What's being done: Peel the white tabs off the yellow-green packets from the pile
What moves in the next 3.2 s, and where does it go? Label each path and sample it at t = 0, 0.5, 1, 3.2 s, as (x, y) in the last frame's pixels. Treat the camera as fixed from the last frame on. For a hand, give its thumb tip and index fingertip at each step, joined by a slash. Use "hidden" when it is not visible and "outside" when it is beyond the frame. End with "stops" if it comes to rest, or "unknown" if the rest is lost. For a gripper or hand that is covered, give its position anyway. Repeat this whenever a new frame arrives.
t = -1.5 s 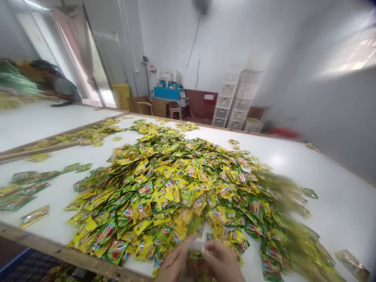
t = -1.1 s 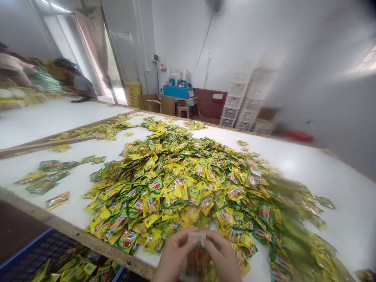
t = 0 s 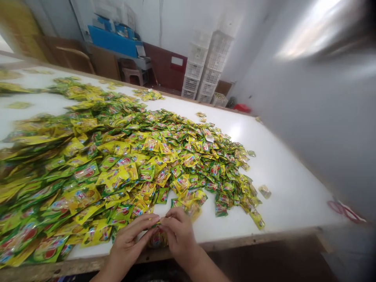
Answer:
small bunch of yellow sachets: hidden (192, 203) (190, 207) (200, 195)
right hand: (164, 227)/(156, 225) (193, 193)/(194, 195) (187, 196)/(193, 196) (206, 199)/(205, 191)

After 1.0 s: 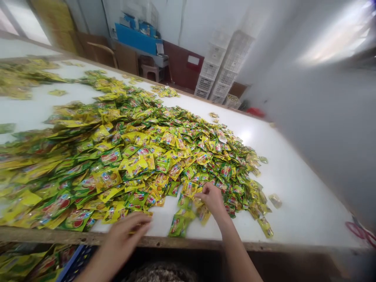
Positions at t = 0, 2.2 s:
small bunch of yellow sachets: (200, 202) (212, 191)
left hand: (146, 227)/(149, 221) (199, 204)/(196, 193)
right hand: (197, 191)/(203, 192) (218, 196)/(217, 189)

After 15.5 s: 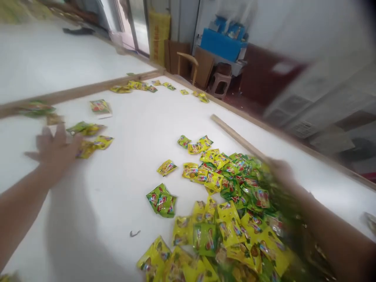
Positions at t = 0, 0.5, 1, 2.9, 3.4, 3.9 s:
wooden stick: hidden (200, 176) outside hidden hidden outside
pile of yellow-green sachets: hidden (233, 261) hidden (229, 243) stops

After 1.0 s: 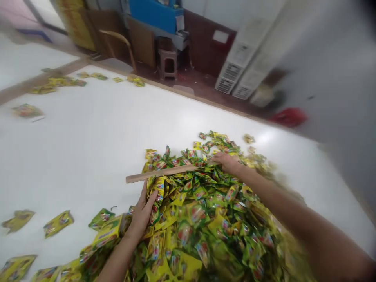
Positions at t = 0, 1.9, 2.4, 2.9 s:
yellow-green packet with white tab: hidden (117, 242) (94, 243) hidden
wooden stick: (173, 171) outside (191, 246) (129, 202)
pile of yellow-green sachets: (206, 223) (205, 191) stops
right hand: (222, 165)/(212, 164) outside unknown

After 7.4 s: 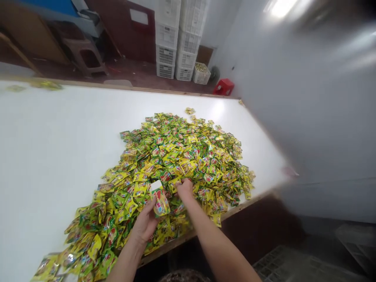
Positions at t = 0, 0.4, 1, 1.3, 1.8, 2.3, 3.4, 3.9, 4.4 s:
yellow-green packet with white tab: (160, 200) (164, 193) (170, 207) (177, 204) (187, 213) (185, 214) (190, 242) (185, 244) (185, 249)
small bunch of yellow sachets: (176, 185) (174, 183) (179, 190) (180, 187) (191, 185) hidden (197, 210) (184, 207) hidden
left hand: (158, 198)/(162, 193) (164, 191)/(165, 188) (170, 214)/(171, 206) (178, 209)/(177, 208) (192, 219)/(190, 219) (188, 214)/(187, 214) (196, 236)/(195, 218) (195, 241)/(192, 217) (185, 232)/(188, 217)
right hand: (176, 181)/(178, 180) (174, 183)/(176, 183) (175, 199)/(171, 183) (180, 199)/(176, 180) (187, 201)/(190, 198) unknown

